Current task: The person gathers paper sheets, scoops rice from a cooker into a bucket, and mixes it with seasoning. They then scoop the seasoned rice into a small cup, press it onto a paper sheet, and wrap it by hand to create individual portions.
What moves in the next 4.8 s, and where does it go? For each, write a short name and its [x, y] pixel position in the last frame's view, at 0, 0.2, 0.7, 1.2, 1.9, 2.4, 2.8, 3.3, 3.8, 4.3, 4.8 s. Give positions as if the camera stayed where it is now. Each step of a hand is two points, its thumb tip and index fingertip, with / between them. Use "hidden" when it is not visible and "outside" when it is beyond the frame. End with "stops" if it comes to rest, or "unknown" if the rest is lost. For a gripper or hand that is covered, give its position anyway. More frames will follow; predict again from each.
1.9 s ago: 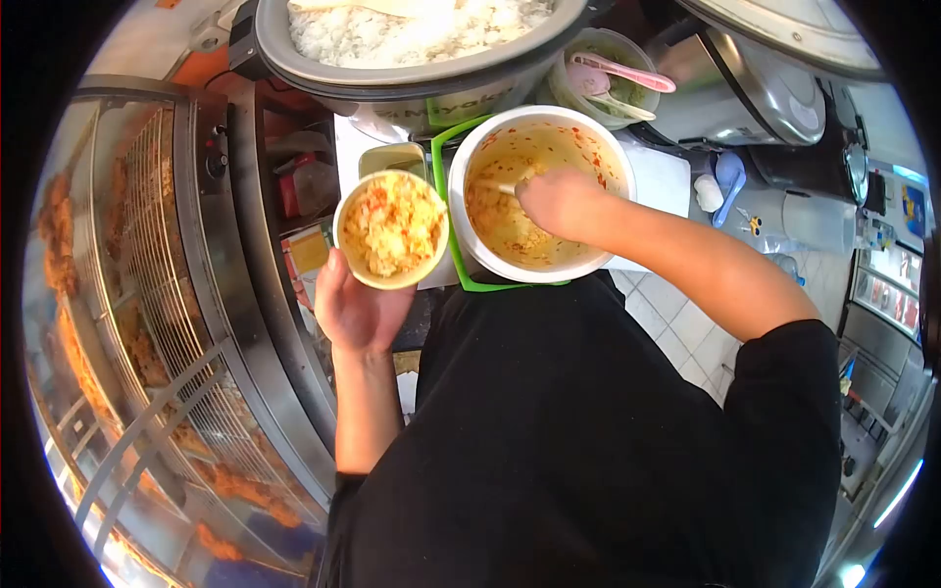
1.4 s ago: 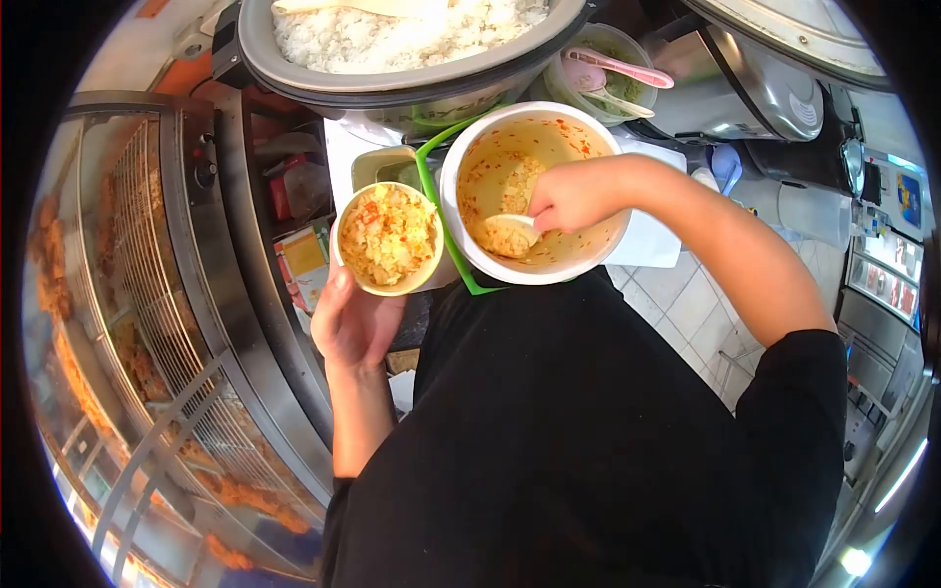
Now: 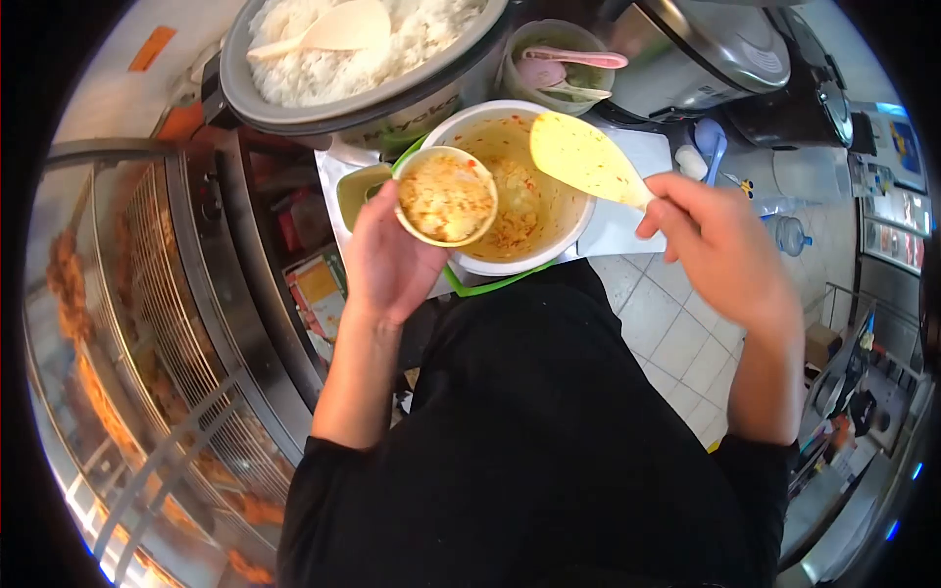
small paper cup: [445, 197] [384, 221] [397, 253] [397, 250] [494, 211] [467, 198] [478, 200] [404, 291] [581, 258] [610, 186] [624, 178]
pale yellow rice paddle: [591, 162] [529, 162] [485, 223] [513, 210] [515, 214] [512, 206] [496, 192] [497, 206] stops
seasoned rice portion: [445, 196] [384, 220] [385, 246] [383, 247] [507, 192] [460, 178] [480, 201] [414, 292] [614, 256] [621, 227] [626, 204]
left hand: [382, 182]/[438, 159] [321, 224]/[377, 185] [322, 262]/[369, 218] [327, 261]/[355, 215] [467, 182]/[495, 170] [426, 190]/[457, 161] [451, 192]/[470, 166] [355, 304]/[412, 239] [611, 266]/[600, 231] [641, 207]/[638, 169] [660, 201]/[649, 167]
right hand: [648, 208]/[639, 199] [559, 178]/[563, 178] [497, 224]/[511, 222] [548, 209]/[562, 224] [581, 295]/[573, 261] [566, 257]/[553, 256] [560, 243]/[554, 258] [559, 111]/[565, 101] [760, 208]/[746, 209] [767, 264]/[759, 262] [761, 253]/[753, 250]

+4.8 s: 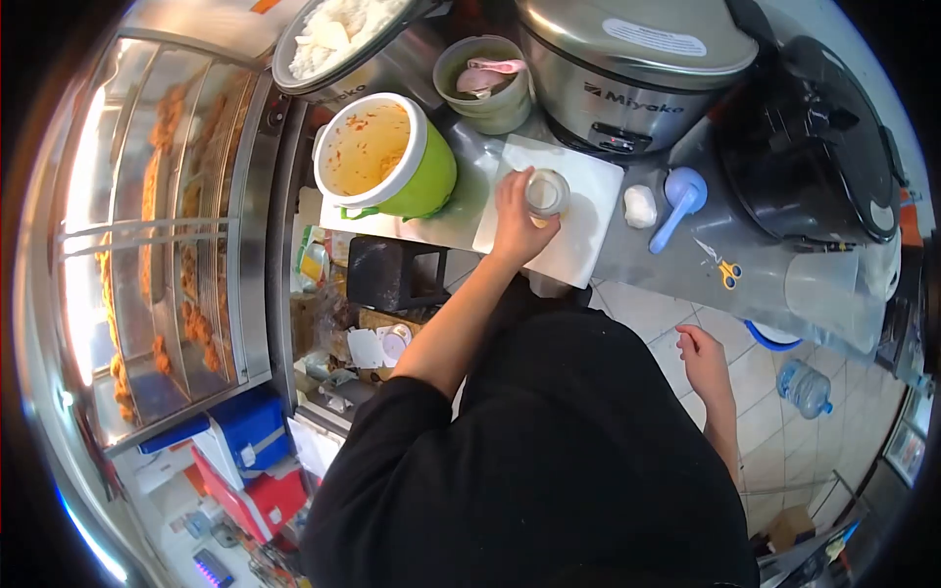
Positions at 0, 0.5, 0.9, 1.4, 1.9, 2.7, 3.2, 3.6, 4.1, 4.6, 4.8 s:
small paper cup: [545, 194] [443, 220] [400, 148] stops
seasoned rice portion: [516, 209] [547, 203] [547, 203] [547, 203] [547, 203] [547, 203] [547, 203] [550, 215] [554, 220] stops
left hand: [546, 213]/[517, 166] [460, 205]/[450, 185] [521, 247]/[526, 219] [519, 235]/[516, 234] [536, 260]/[530, 241] [540, 244]/[540, 241] [506, 237]/[503, 231] [510, 264]/[511, 254] [521, 208]/[514, 213] [516, 195]/[508, 179] [525, 190]/[526, 164]
right hand: [684, 336]/[679, 330] [562, 267]/[567, 252] [564, 244]/[567, 245] [555, 242]/[563, 241] [567, 247]/[569, 247] [559, 244]/[565, 241] [574, 258]/[564, 246] [599, 268]/[582, 251] [583, 206]/[593, 211] [583, 188]/[584, 175] [581, 184]/[573, 167]

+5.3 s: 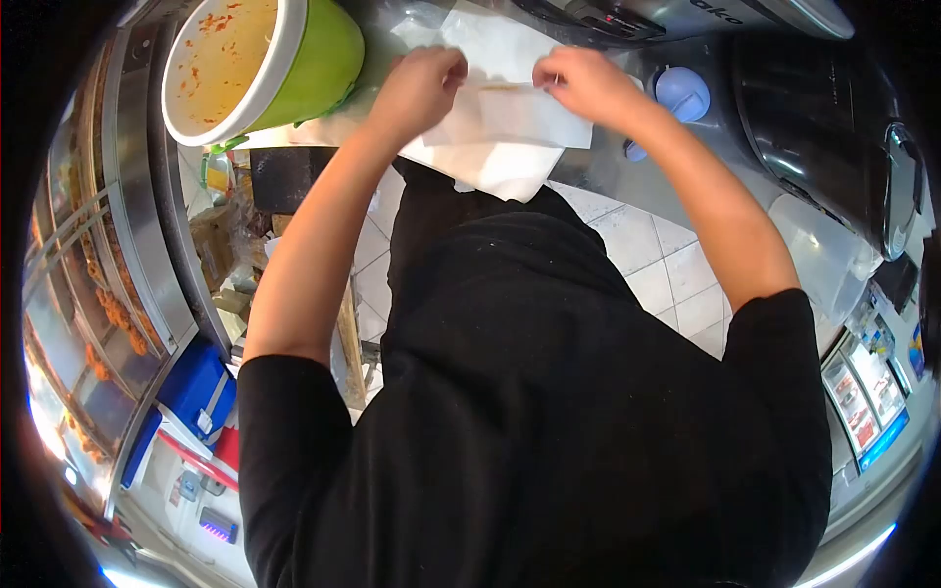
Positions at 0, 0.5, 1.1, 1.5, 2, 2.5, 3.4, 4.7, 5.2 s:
seasoned rice portion: [506, 107] [501, 96] [499, 110] [497, 119] [506, 104] [511, 115] [444, 113] [215, 119] [210, 110]
white wrapping paper sheet: [503, 97] [501, 107] [489, 112] [497, 119] [507, 104] [511, 115] [444, 113] [214, 119] [209, 110]
left hand: [454, 83]/[457, 76] [492, 183]/[512, 142] [498, 157]/[503, 120] [478, 141]/[474, 110] [466, 102]/[460, 78] [485, 135]/[482, 109] [463, 125]/[466, 106] [225, 123]/[203, 112] [225, 115]/[199, 109]
right hand: [550, 92]/[541, 81] [512, 73]/[498, 52] [506, 119]/[488, 89] [516, 152]/[516, 109] [545, 100]/[553, 88] [532, 158]/[546, 126] [464, 155]/[459, 117] [515, 158]/[534, 147] [480, 103]/[482, 93]

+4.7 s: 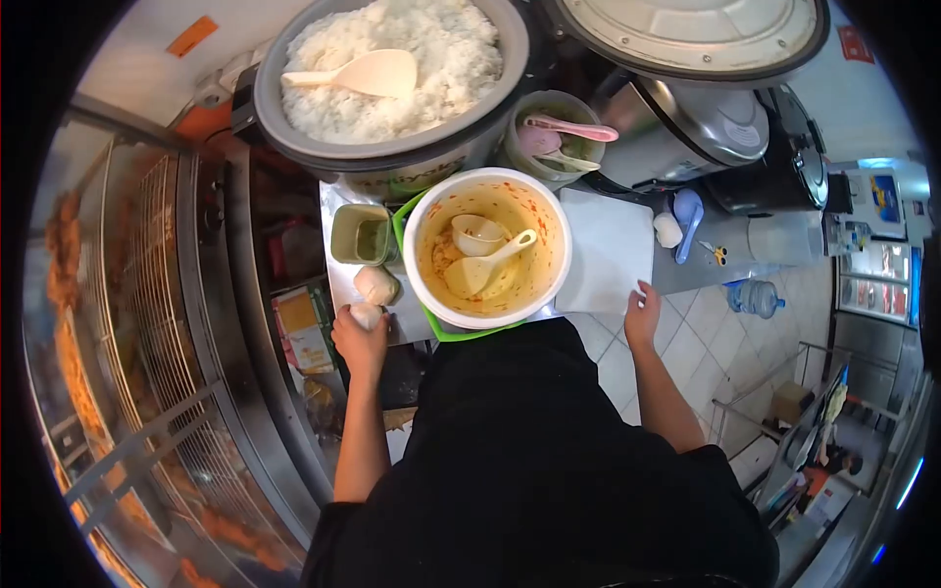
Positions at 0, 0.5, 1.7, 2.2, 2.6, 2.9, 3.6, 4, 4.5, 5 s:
green bucket with white rim: [487, 251] [487, 251] [527, 285] [597, 475] [562, 389] [599, 322] hidden hidden hidden hidden
blue plastic rice scoop: [687, 218] [687, 218] [687, 218] [687, 218] [687, 218] [687, 218] [687, 218] [683, 218] [724, 253] [498, 36]
left hand: [384, 317]/[347, 308] [380, 310]/[334, 304] [513, 288]/[522, 287] [547, 500]/[544, 498] [564, 395]/[556, 399] [600, 319]/[590, 319] [605, 291]/[596, 284] [611, 371]/[598, 360] [326, 73]/[329, 61] [300, 79]/[309, 72]
right hand: [634, 293]/[640, 282] [611, 267]/[606, 259] [640, 376]/[636, 369] [674, 416]/[671, 411] [652, 461]/[648, 461] [647, 486]/[641, 486] [678, 434]/[674, 433] [693, 245]/[700, 236] [713, 268]/[721, 261] [561, 52]/[549, 14]

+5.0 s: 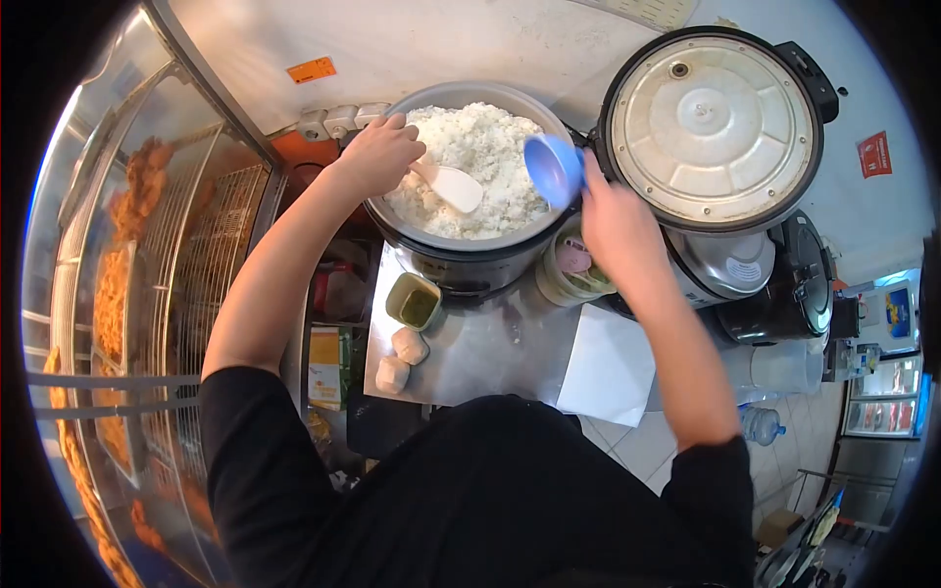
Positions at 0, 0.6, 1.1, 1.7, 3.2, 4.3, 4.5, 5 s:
blue plastic rice scoop: [556, 171] [481, 170] [498, 176] [532, 150] [547, 179] [620, 371] [689, 366] [701, 331]
cream rice paddle: [448, 184] [382, 251] [406, 196] [443, 133] [448, 157] stops
white rice portion: hidden hidden [479, 168] [519, 132] [539, 155] [599, 350] [603, 368] [603, 368]
left hand: [400, 163]/[408, 159] [393, 285]/[403, 273] [379, 235]/[387, 244] [410, 159]/[394, 185] [444, 204]/[438, 192] [580, 402]/[584, 391] [587, 410]/[591, 392] [598, 392]/[598, 390]
right hand: [596, 199]/[594, 164] [495, 172]/[479, 168] [498, 187]/[494, 194] [533, 171]/[529, 160] [566, 210]/[556, 225] [627, 402]/[631, 376] [683, 388]/[700, 373] [662, 392]/[667, 374]

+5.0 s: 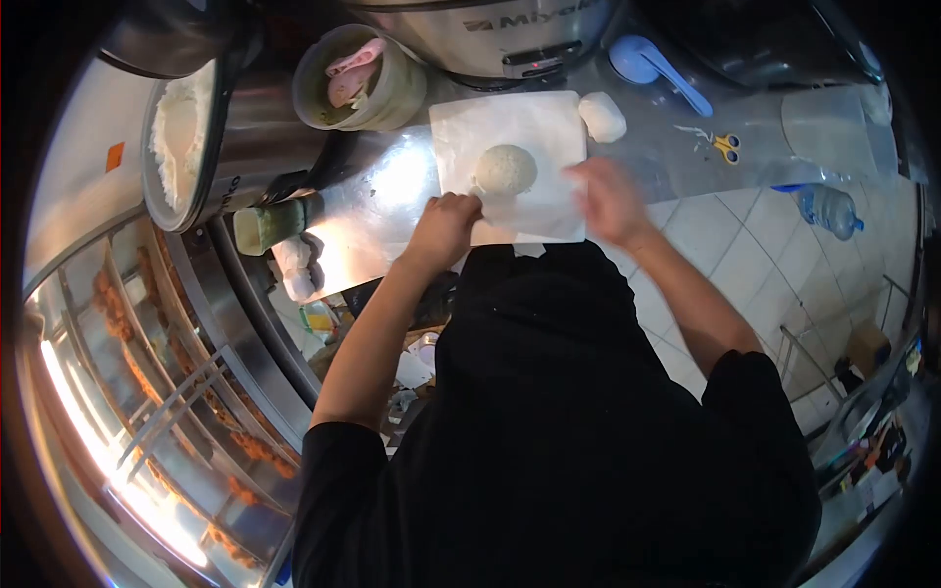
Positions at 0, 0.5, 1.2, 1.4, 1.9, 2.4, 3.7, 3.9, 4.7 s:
white wrapping paper sheet: [509, 168] [509, 172] [509, 186] [507, 183] [513, 175] [507, 197] [517, 182] [510, 188] [415, 177]
white rice portion: [504, 171] [504, 171] [499, 193] [495, 195] [496, 197] [497, 199] [514, 183] [509, 188] [412, 179]
left hand: [475, 216]/[475, 213] [461, 234]/[471, 220] [464, 180]/[446, 181] [458, 170]/[448, 151] [462, 152]/[471, 135] [452, 217]/[457, 214] [506, 199]/[489, 179] [512, 192]/[490, 182] [426, 182]/[389, 181]
right hand: [579, 188]/[572, 159] [558, 230]/[545, 217] [541, 195]/[556, 205] [541, 190]/[550, 174] [534, 165]/[531, 137] [529, 234]/[523, 224] [509, 229]/[518, 203] [518, 225]/[525, 202] [675, 95]/[677, 61]

